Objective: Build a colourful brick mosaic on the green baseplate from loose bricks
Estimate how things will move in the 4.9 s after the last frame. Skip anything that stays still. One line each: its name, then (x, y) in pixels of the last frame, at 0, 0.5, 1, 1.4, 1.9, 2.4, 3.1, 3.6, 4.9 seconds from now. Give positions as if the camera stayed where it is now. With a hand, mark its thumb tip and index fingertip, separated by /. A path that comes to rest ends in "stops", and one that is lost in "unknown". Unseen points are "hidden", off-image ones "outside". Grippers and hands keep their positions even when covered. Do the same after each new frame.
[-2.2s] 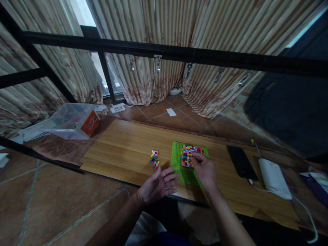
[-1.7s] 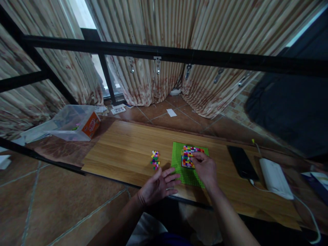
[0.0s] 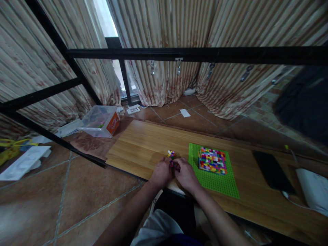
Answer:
bunch of small colourful bricks: (172, 159) (172, 159) (172, 157) (169, 158) (169, 156) (163, 162) (156, 168) hidden (156, 167)
left hand: (173, 167)/(174, 164) (173, 168)/(175, 166) (170, 168)/(178, 160) (164, 164)/(165, 155) (167, 161)/(167, 160) (161, 159)/(164, 157) (156, 160)/(157, 161) unknown
right hand: (178, 170)/(171, 163) (178, 170)/(172, 163) (174, 167)/(170, 159) (178, 160)/(175, 155) (177, 166)/(175, 168) (174, 163)/(171, 165) (168, 152)/(171, 148) (167, 153)/(168, 155) (166, 153)/(167, 155)

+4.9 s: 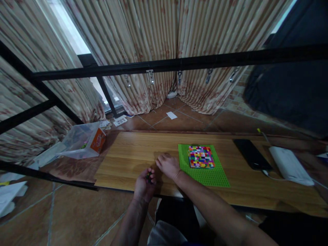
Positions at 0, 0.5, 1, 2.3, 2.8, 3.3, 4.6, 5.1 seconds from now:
bunch of small colourful bricks: (149, 177) (150, 176) hidden (160, 172) (167, 175) (173, 178) (169, 163) (170, 163)
small white brick: hidden hidden hidden (166, 156) (168, 161) (184, 160) (199, 155) (199, 154)
right hand: (157, 160)/(159, 162) (156, 160)/(159, 162) (155, 164)/(157, 164) (167, 153)/(163, 164) (169, 160)/(168, 168) (186, 160)/(183, 165) (201, 156)/(199, 155) (201, 156)/(198, 156)

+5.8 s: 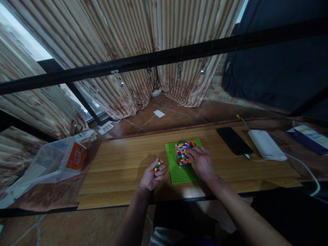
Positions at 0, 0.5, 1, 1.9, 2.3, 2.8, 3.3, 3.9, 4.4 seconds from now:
bunch of small colourful bricks: (157, 168) (157, 169) (158, 168) (164, 174) (161, 173) (164, 174) (164, 177) hidden hidden
small green brick: hidden hidden hidden hidden (162, 165) (166, 164) (168, 165) (176, 164) (187, 156)
left hand: (159, 160)/(161, 163) (159, 159)/(161, 163) (158, 159)/(162, 164) (162, 159)/(167, 170) (161, 164)/(164, 170) (163, 162)/(167, 171) (166, 166)/(167, 170) stops
right hand: (187, 154)/(185, 154) (189, 157)/(184, 153) (193, 160)/(185, 154) (167, 166)/(165, 169) (166, 166)/(163, 165) (167, 165)/(166, 167) (169, 164)/(168, 166) (177, 163)/(175, 164) (189, 157)/(187, 157)

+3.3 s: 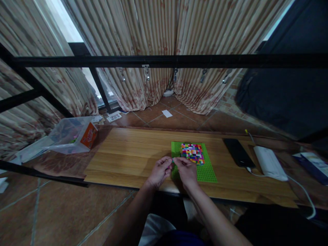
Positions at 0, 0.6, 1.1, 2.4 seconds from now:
small green brick: (173, 159) (181, 159) (192, 156) (193, 155)
right hand: (174, 158)/(173, 160) (182, 158)/(179, 160) (193, 156)/(191, 156) (194, 154)/(192, 158)

